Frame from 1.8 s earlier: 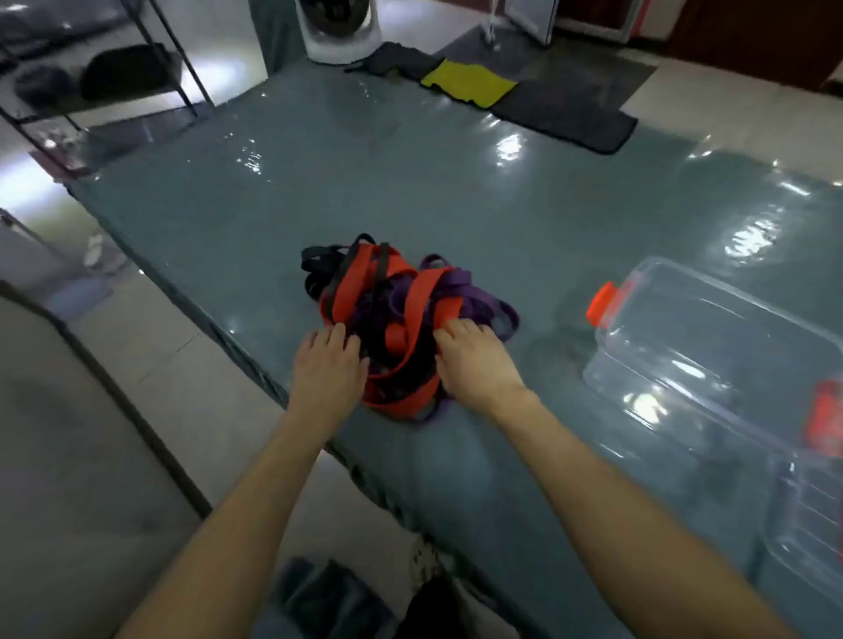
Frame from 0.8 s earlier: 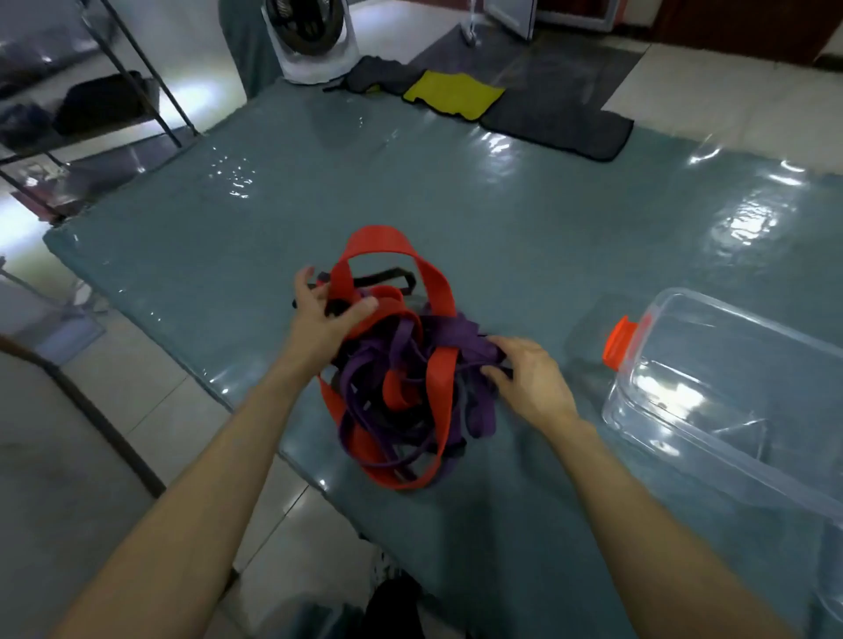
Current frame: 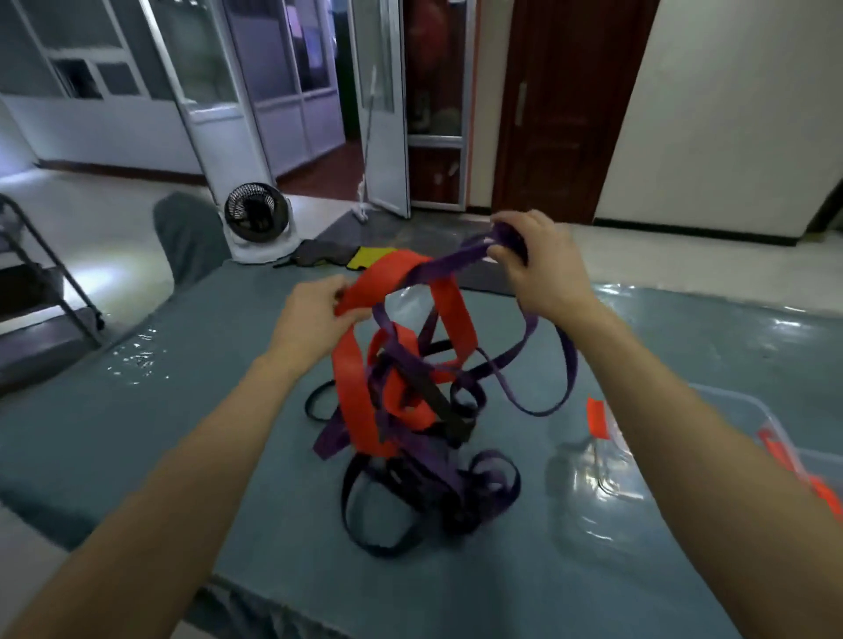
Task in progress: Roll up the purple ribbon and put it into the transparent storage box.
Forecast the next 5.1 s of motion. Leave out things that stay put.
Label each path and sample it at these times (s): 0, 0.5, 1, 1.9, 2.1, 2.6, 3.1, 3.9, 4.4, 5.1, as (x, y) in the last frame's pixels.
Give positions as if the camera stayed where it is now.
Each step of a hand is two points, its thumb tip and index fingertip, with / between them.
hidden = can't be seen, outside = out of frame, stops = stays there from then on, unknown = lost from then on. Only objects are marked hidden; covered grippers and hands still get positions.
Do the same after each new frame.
purple ribbon: (507, 316) (527, 360) (566, 277) (535, 318) (546, 314) (596, 450) (586, 396) (508, 469) (517, 454) (519, 438)
purple ribbon: (408, 441) (455, 486) (467, 429) (482, 430) (482, 430) (482, 430) (442, 411) (383, 389) (360, 404) (360, 404)
red-orange ribbon: (389, 349) (413, 434) (456, 380) (517, 454) (517, 454) (517, 454) (436, 380) (349, 371) (364, 454) (370, 468)
wide black ribbon: (421, 487) (421, 501) (478, 478) (509, 453) (509, 453) (509, 453) (443, 488) (387, 482) (431, 463) (445, 447)
thin black ribbon: (336, 408) (347, 394) (405, 358) (389, 397) (389, 397) (389, 397) (388, 434) (361, 407) (350, 396) (350, 396)
left hand: (373, 315)/(351, 306) (483, 406)/(454, 328) (487, 222)/(493, 219) (487, 233)/(495, 232) (516, 213)/(523, 198) (537, 543)/(482, 459) (420, 323)/(408, 328) (325, 316)/(319, 321) (414, 496)/(400, 461) (422, 490)/(416, 459)
right hand: (490, 249)/(492, 219) (552, 277)/(539, 255) (625, 203)/(612, 185) (581, 260)/(596, 299) (571, 287)/(583, 292) (618, 431)/(623, 451) (651, 326)/(643, 332) (556, 471)/(565, 466) (454, 526)/(465, 476) (474, 454)/(486, 450)

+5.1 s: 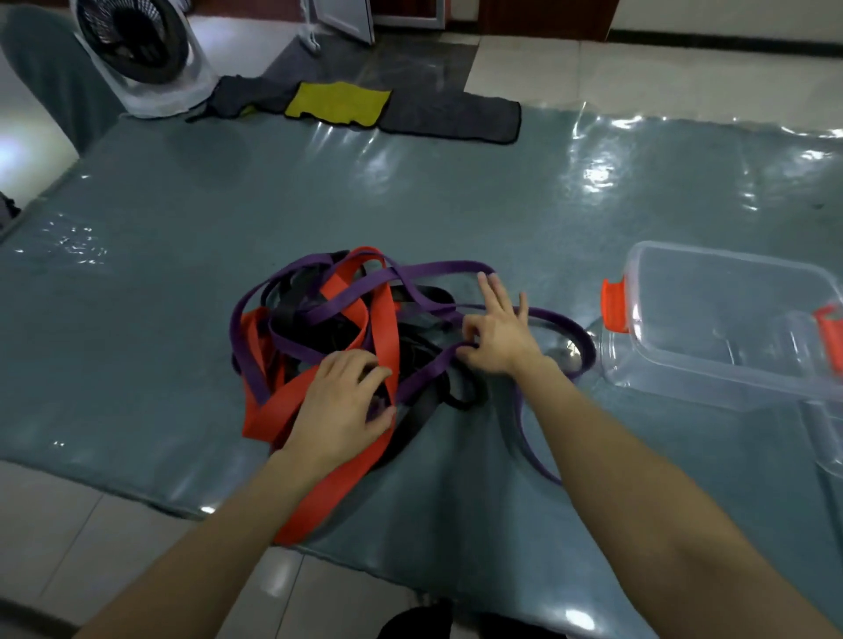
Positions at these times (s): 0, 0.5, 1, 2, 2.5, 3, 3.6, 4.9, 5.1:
purple ribbon: (514, 336) (483, 329) (421, 181) (670, 152) (611, 365) (623, 396) (638, 433) (688, 411) (707, 361)
purple ribbon: (310, 316) (310, 316) (386, 352) (527, 373) stops
red-orange ribbon: (329, 389) (328, 380) (303, 351) (346, 373) stops
wide black ribbon: (421, 375) (421, 375) (393, 378) (442, 390) stops
left hand: (395, 408)/(387, 371) (378, 425)/(385, 392) (331, 286)/(332, 241) (495, 190)/(490, 208) (561, 248)/(579, 211) (497, 235)/(518, 238) (646, 294)/(669, 242) (619, 132)/(574, 156) (693, 22)/(641, 67)
right hand: (459, 355)/(473, 349) (466, 333)/(470, 315) outside (779, 187)/(826, 159) (625, 244)/(611, 250) (669, 374)/(670, 386) (632, 353)/(637, 289) (757, 296)/(729, 342) (764, 296)/(733, 340)

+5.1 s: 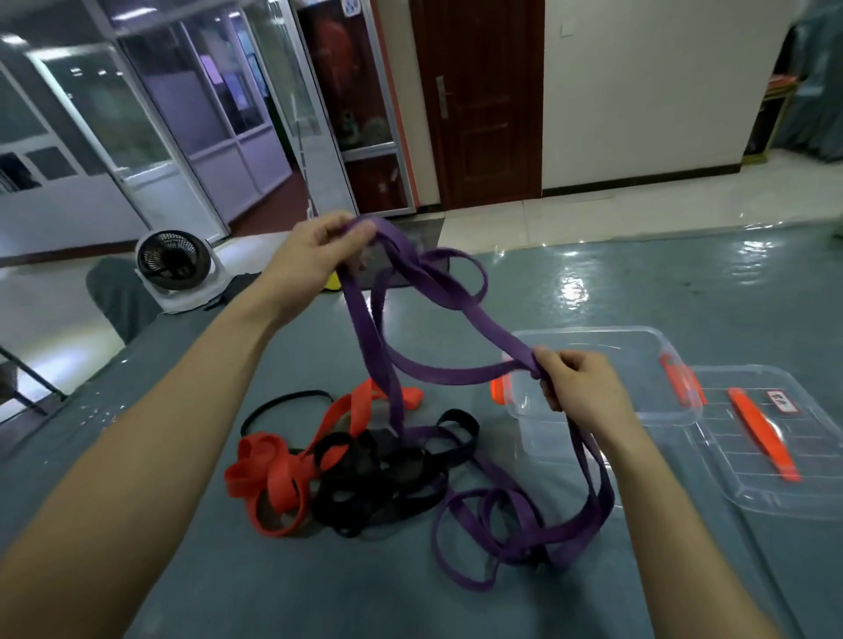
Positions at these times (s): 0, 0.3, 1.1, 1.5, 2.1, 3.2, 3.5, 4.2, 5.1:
purple ribbon: (487, 395) (499, 420) (518, 490) (426, 416) (445, 346) (666, 407) (764, 430) (798, 525) (754, 563)
left hand: (372, 227)/(375, 244) (380, 260)/(375, 264) (501, 431)/(509, 378) (299, 270)/(279, 269) (307, 395)/(312, 404) (710, 456)/(705, 416) (825, 428)/outside (783, 441)/(788, 421) (665, 507)/(647, 488)
right hand: (537, 348)/(538, 384) (578, 344)/(576, 387) (515, 383)/(507, 348) (430, 456)/(442, 460) (312, 291)/(357, 279) (726, 281)/(726, 268) (824, 274)/(838, 268) outside outside

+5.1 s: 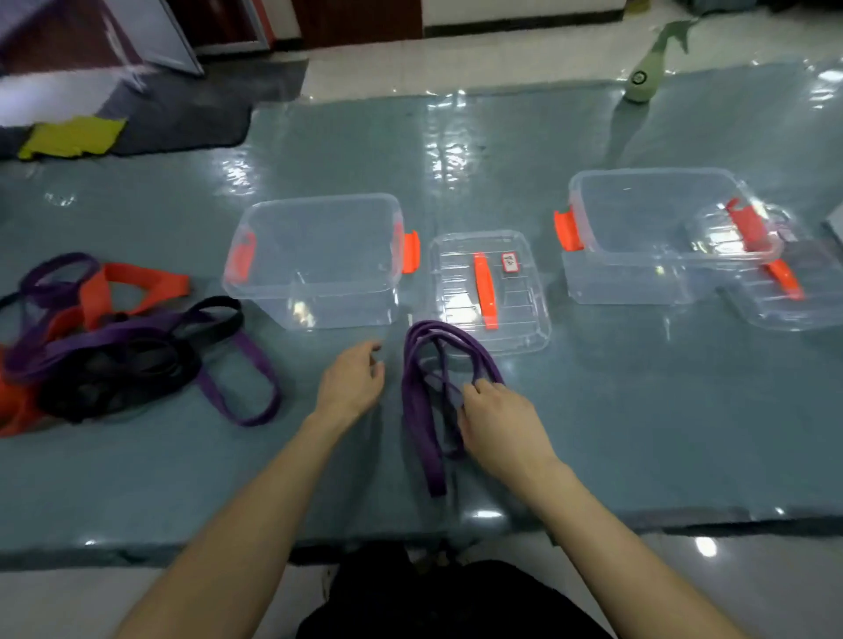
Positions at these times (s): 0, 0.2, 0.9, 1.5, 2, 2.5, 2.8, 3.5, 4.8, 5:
purple ribbon: (99, 336) (99, 336) (87, 338) (53, 344) (66, 272) (23, 254) outside outside (339, 369) (393, 390)
wide black ribbon: (129, 372) (129, 372) (129, 372) (116, 412) (101, 389) stops
left hand: (379, 363)/(376, 348) (300, 379)/(300, 374) (155, 416)/(160, 365) (57, 468)/(101, 430) (79, 346)/(66, 349) outside outside outside (314, 351)/(324, 381) (363, 395)/(358, 422)
right hand: (472, 405)/(470, 406) (371, 399)/(370, 399) (232, 394)/(256, 372) (110, 245)/(138, 253) (59, 141)/(57, 155) (2, 274)/(14, 262) outside/(11, 196) outside (327, 279)/(372, 276) (416, 330)/(444, 323)

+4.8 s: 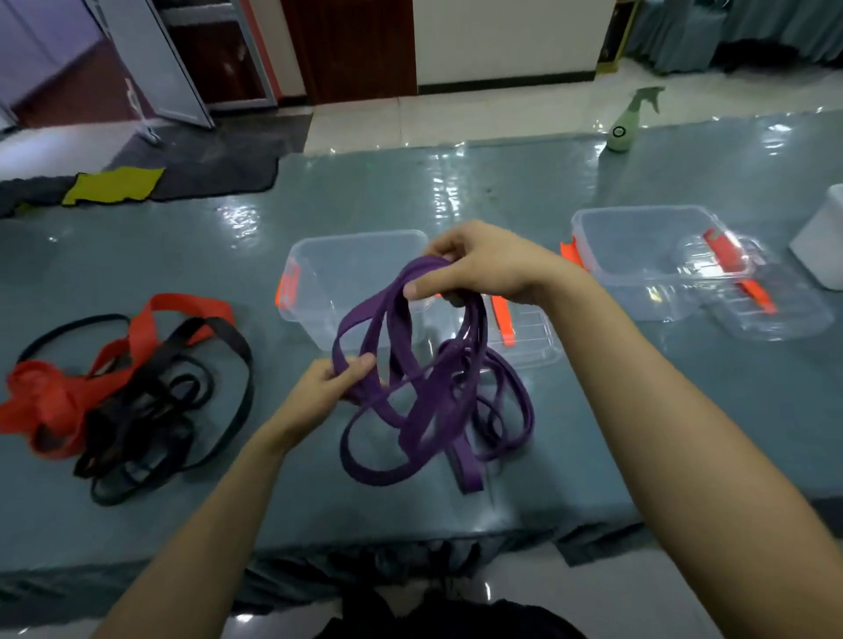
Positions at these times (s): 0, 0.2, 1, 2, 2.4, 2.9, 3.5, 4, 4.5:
purple ribbon: (408, 369) (435, 395) (421, 417) (414, 408) stops
wide black ribbon: (165, 408) (165, 408) (165, 408) (165, 408) (160, 386) (96, 336) (213, 349) (309, 301) (252, 211)
thin black ribbon: (112, 375) (112, 375) (112, 375) (112, 375) (112, 375) (112, 375) (112, 375) (112, 375) (159, 379)
left hand: (375, 360)/(380, 388) (405, 404)/(399, 430) (395, 437)/(374, 402) (95, 410)/(92, 401) (103, 450)/(121, 436) (144, 365)/(138, 298) (205, 339)/(204, 300) (283, 376)/(289, 348) (162, 187)/(133, 154)
right hand: (406, 294)/(433, 293) (453, 344)/(473, 339) (431, 379)/(441, 369) (210, 378)/(229, 394) (199, 368)/(193, 372) (102, 247)/(113, 253) (176, 354)/(218, 276) (296, 305)/(290, 275) (333, 301)/(339, 262)

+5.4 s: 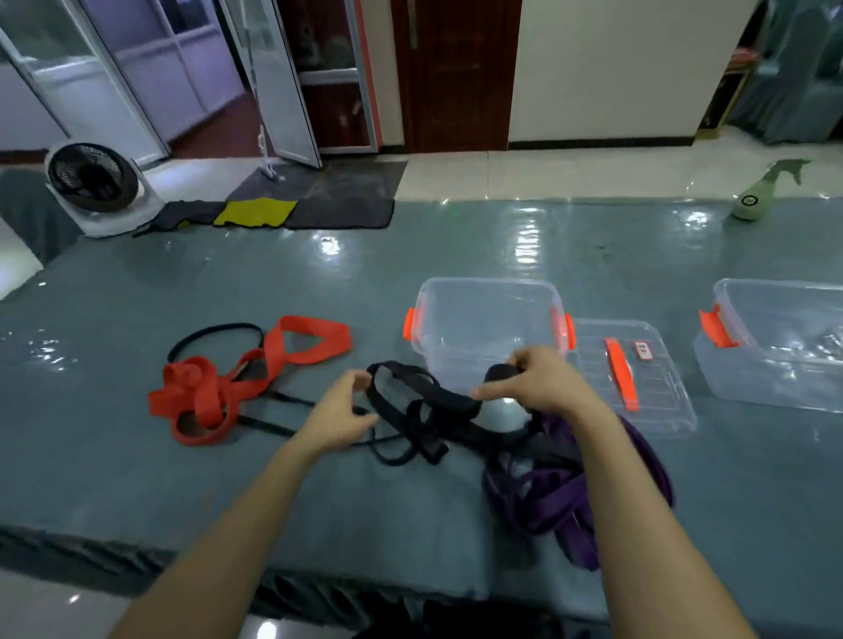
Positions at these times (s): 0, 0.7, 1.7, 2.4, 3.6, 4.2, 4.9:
wide black ribbon: (454, 408) (448, 411) (425, 398) (413, 311) (460, 290) (718, 282) outside
thin black ribbon: (283, 402) (285, 410) (248, 330) (276, 398) (276, 398) (276, 398) hidden
left hand: (375, 418)/(368, 385) (386, 463)/(386, 456) (220, 278)/(234, 300) (407, 204)/(395, 200) (462, 258)/(461, 218) (737, 327)/(721, 266) outside
right hand: (472, 401)/(516, 389) (486, 399)/(487, 415) (450, 295)/(442, 314) (370, 98)/(412, 149) (436, 122)/(439, 109) outside outside

